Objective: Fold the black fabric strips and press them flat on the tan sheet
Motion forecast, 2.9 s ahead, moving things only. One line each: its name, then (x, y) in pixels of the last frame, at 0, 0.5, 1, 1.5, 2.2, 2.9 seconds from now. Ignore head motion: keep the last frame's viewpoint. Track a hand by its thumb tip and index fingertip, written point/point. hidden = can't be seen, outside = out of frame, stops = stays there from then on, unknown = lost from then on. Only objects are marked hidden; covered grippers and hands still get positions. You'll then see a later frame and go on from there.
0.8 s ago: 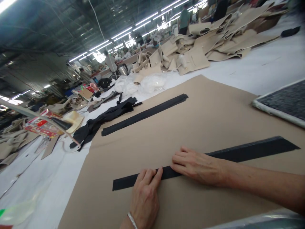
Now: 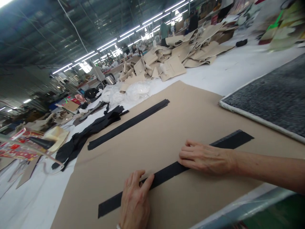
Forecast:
black fabric strip: (180, 167) (181, 166) (176, 166) (178, 167) (187, 163) (191, 161)
left hand: (147, 187)/(162, 172) (182, 178)/(188, 162) (181, 174)/(194, 159) (204, 164)/(213, 155) (210, 160)/(221, 147) (226, 154)/(229, 145)
right hand: (193, 163)/(192, 167) (201, 161)/(200, 163) (215, 155)/(212, 158) (222, 153)/(223, 156) (245, 144)/(240, 147) (262, 139)/(254, 143)

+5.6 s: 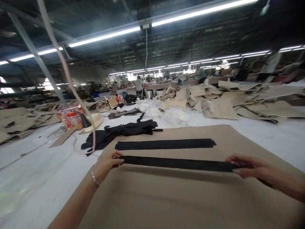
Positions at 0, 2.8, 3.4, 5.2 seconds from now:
black fabric strip: (177, 163) (164, 150) stops

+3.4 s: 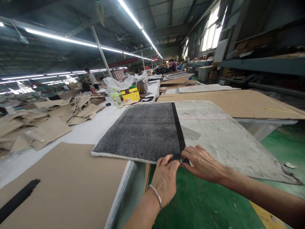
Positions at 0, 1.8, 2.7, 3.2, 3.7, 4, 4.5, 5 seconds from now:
black fabric strip: (178, 127) (183, 101) hidden hidden hidden hidden hidden hidden
left hand: (178, 173)/(188, 166) (171, 179)/(173, 168) unknown
right hand: (192, 162)/(192, 162) (182, 81)/(183, 81) unknown

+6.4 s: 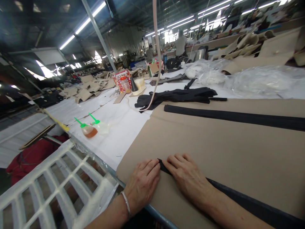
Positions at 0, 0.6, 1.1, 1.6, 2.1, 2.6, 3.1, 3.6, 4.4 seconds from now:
black fabric strip: (233, 195) (229, 193) (231, 194) (238, 196) (243, 197) (255, 205) (281, 218) outside outside
left hand: (163, 176)/(169, 167) (159, 173)/(167, 166) (160, 172)/(168, 167) (161, 169)/(170, 164) (165, 170)/(176, 164) (167, 172)/(183, 167) (179, 174)/(193, 169) (195, 188)/(213, 182) (211, 194)/(236, 192)
right hand: (176, 169)/(170, 167) (178, 168)/(167, 163) (184, 167)/(169, 158) (189, 172)/(182, 174) (193, 176)/(185, 175) (211, 184)/(202, 185) (224, 190)/(214, 191) (240, 201)/(230, 199) (295, 228)/(280, 228)

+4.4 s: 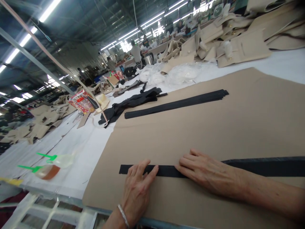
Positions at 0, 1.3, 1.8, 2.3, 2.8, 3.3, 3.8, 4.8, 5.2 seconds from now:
black fabric strip: (210, 169) (202, 173) (210, 168) (201, 169) (200, 169) (200, 168) (204, 170) (207, 170) (207, 171)
left hand: (152, 176)/(167, 166) (167, 188)/(176, 172) (169, 178)/(180, 166) (170, 177)/(188, 166) (176, 176)/(192, 168) (182, 174)/(203, 166) (192, 176)/(209, 169) (186, 176)/(200, 168) (222, 179)/(241, 169)
right hand: (195, 171)/(190, 176) (191, 167)/(189, 173) (195, 169)/(198, 174) (212, 171)/(213, 176) (233, 172)/(232, 177) (254, 174)/(247, 177) (277, 175)/(262, 176) (287, 177)/(266, 176) unknown

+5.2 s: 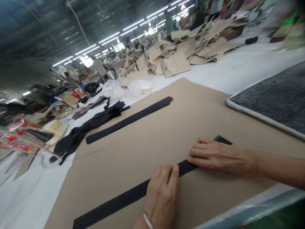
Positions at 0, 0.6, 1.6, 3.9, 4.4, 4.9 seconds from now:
black fabric strip: (160, 180) (168, 177) (179, 169) (155, 187) (145, 182) (129, 121)
left hand: (171, 182)/(182, 166) (184, 176)/(198, 160) (193, 168)/(208, 155) (84, 225)/(81, 207) (86, 206)/(81, 211) (96, 138)/(95, 137)

